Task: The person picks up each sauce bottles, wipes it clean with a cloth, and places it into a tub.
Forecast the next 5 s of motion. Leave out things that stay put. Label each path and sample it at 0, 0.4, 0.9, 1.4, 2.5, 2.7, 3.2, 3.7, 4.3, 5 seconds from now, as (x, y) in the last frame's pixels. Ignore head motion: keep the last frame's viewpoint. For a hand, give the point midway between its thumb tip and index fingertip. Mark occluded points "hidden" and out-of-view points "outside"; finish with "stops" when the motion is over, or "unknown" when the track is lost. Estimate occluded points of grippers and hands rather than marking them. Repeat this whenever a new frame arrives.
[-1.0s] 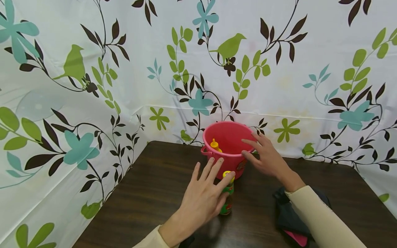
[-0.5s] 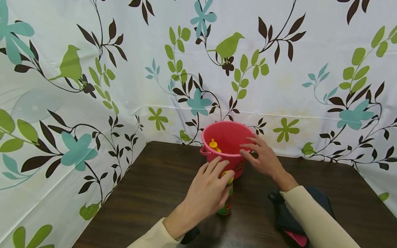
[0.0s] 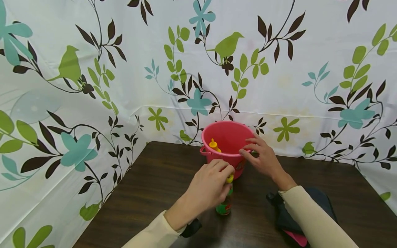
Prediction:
sauce bottle with green label and yellow cap: (226, 196) (226, 196) (225, 196) (225, 195) (217, 181) (216, 174) (214, 149) (214, 127) (216, 120) (226, 111)
left hand: (226, 182) (225, 183) (225, 180) (225, 181) (213, 163) (212, 153) (208, 124) (209, 95) (212, 88) (222, 82)

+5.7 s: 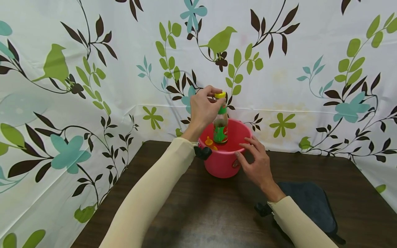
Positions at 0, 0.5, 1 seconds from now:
sauce bottle with green label and yellow cap: (220, 120) (220, 131) (223, 141)
left hand: (217, 95) (214, 113) (216, 133)

